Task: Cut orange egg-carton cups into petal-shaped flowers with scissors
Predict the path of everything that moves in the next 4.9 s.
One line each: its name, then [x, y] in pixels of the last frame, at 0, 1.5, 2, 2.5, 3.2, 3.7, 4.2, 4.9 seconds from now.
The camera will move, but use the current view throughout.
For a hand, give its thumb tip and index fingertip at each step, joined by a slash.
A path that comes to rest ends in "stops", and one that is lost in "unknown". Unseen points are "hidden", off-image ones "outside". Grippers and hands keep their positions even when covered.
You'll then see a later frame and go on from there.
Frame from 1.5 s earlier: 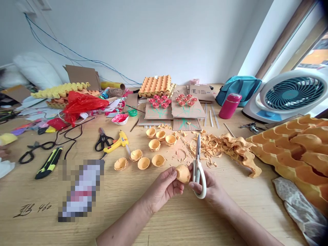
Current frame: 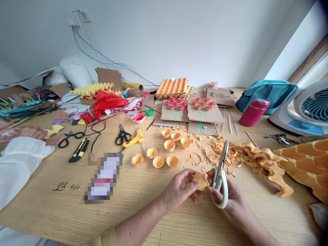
white-handled scissors: [221, 176] [207, 190] [207, 190] [208, 192] [208, 193] [206, 191] stops
orange egg-carton cup: [200, 181] [185, 167] [185, 167] [184, 167] [183, 166] [186, 170] [185, 168] [185, 167]
left hand: [202, 183]/[201, 178] [187, 168]/[185, 161] [188, 172]/[185, 160] [188, 174]/[185, 160] [187, 173]/[183, 158] [191, 177]/[189, 163] [190, 176]/[184, 159] [187, 169]/[188, 157]
right hand: [206, 189]/[207, 176] [203, 195]/[211, 203] [203, 195]/[211, 202] [204, 197]/[214, 204] [206, 199]/[215, 206] [204, 197]/[210, 201] [204, 199]/[213, 206] [204, 197]/[210, 203]

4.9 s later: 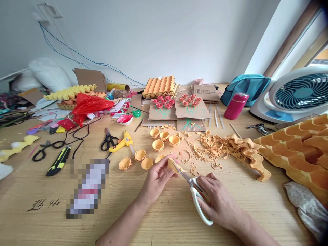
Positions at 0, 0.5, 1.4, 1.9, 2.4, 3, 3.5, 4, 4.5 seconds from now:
right hand: [193, 193]/[199, 198] [193, 196]/[201, 202] [192, 195]/[200, 201] [191, 197]/[202, 205] [190, 195]/[200, 202] [191, 195]/[201, 204] [192, 195]/[200, 204] [192, 194]/[202, 202] [193, 195]/[201, 205]

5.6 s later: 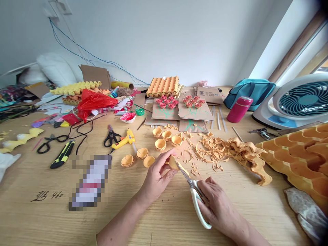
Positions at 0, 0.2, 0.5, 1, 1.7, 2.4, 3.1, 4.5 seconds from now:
left hand: [176, 169]/[175, 150] [176, 168]/[174, 151] [174, 166]/[178, 155] [179, 169]/[181, 159] [180, 170]/[182, 157] [177, 169]/[176, 153] [178, 171]/[179, 154] [177, 167]/[179, 152]
right hand: [191, 195]/[202, 204] [192, 196]/[202, 204] [191, 195]/[199, 199] [190, 192]/[198, 196] [190, 195]/[199, 200] [191, 194]/[200, 201] [191, 194]/[200, 202] [191, 196]/[201, 204]

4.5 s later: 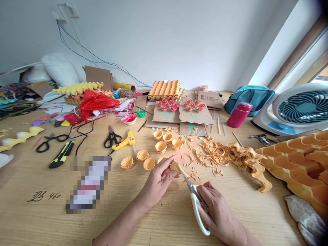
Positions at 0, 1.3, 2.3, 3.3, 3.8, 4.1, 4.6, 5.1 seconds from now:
white-handled scissors: [194, 195] [194, 196] [203, 185] [224, 183] [206, 168] [204, 170] [205, 171] [192, 197]
orange egg-carton cup: [175, 167] [173, 165] [171, 163] [182, 179] [183, 182] [183, 182] [184, 184] [157, 153]
left hand: [178, 171]/[179, 156] [177, 171]/[177, 155] [169, 170]/[172, 152] [181, 187]/[185, 178] [182, 196]/[186, 176] [181, 192]/[183, 178] [188, 196]/[188, 177] [159, 157]/[158, 149]
right hand: [191, 201]/[201, 209] [192, 202]/[201, 211] [199, 188]/[200, 192] [222, 187]/[231, 193] [206, 171]/[213, 179] [203, 173]/[211, 180] [203, 174]/[209, 181] [192, 205]/[198, 208]

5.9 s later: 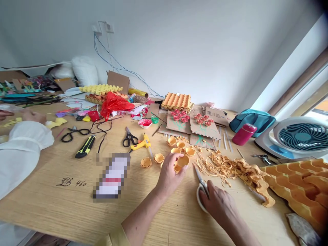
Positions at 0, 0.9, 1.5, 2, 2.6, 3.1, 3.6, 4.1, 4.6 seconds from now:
white-handled scissors: [202, 187] [199, 196] [211, 166] [219, 172] [214, 174] [212, 171] stops
orange egg-carton cup: [182, 161] [183, 163] [186, 166] [198, 174] [197, 179] [198, 177] stops
left hand: [184, 166]/[184, 158] [184, 167]/[184, 159] [187, 174]/[189, 159] [197, 177]/[198, 175] [192, 171]/[191, 180] [195, 174]/[192, 180] [195, 173]/[196, 179] stops
right hand: [202, 191]/[206, 195] [201, 198]/[206, 202] [208, 173]/[207, 173] [207, 178]/[206, 171] [203, 183]/[203, 175] [204, 177]/[201, 173] stops

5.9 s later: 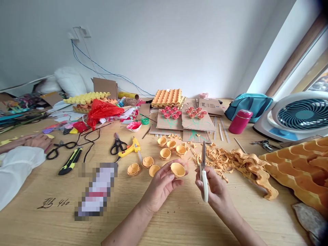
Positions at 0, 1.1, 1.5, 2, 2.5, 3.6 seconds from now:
white-handled scissors: [203, 173] [192, 179] [189, 178] [193, 176] [197, 174] [195, 178]
orange egg-carton cup: [178, 169] [167, 167] [169, 167] [172, 165] [170, 171] [171, 165]
left hand: [176, 173]/[180, 163] [176, 173]/[170, 160] [177, 173]/[171, 160] [175, 169]/[171, 157] [168, 163]/[175, 158] [174, 171]/[171, 156]
right hand: [196, 180]/[196, 175] [192, 187]/[196, 185] [192, 186]/[196, 186] [193, 181]/[199, 188] [196, 177]/[202, 187] [193, 182]/[201, 189]

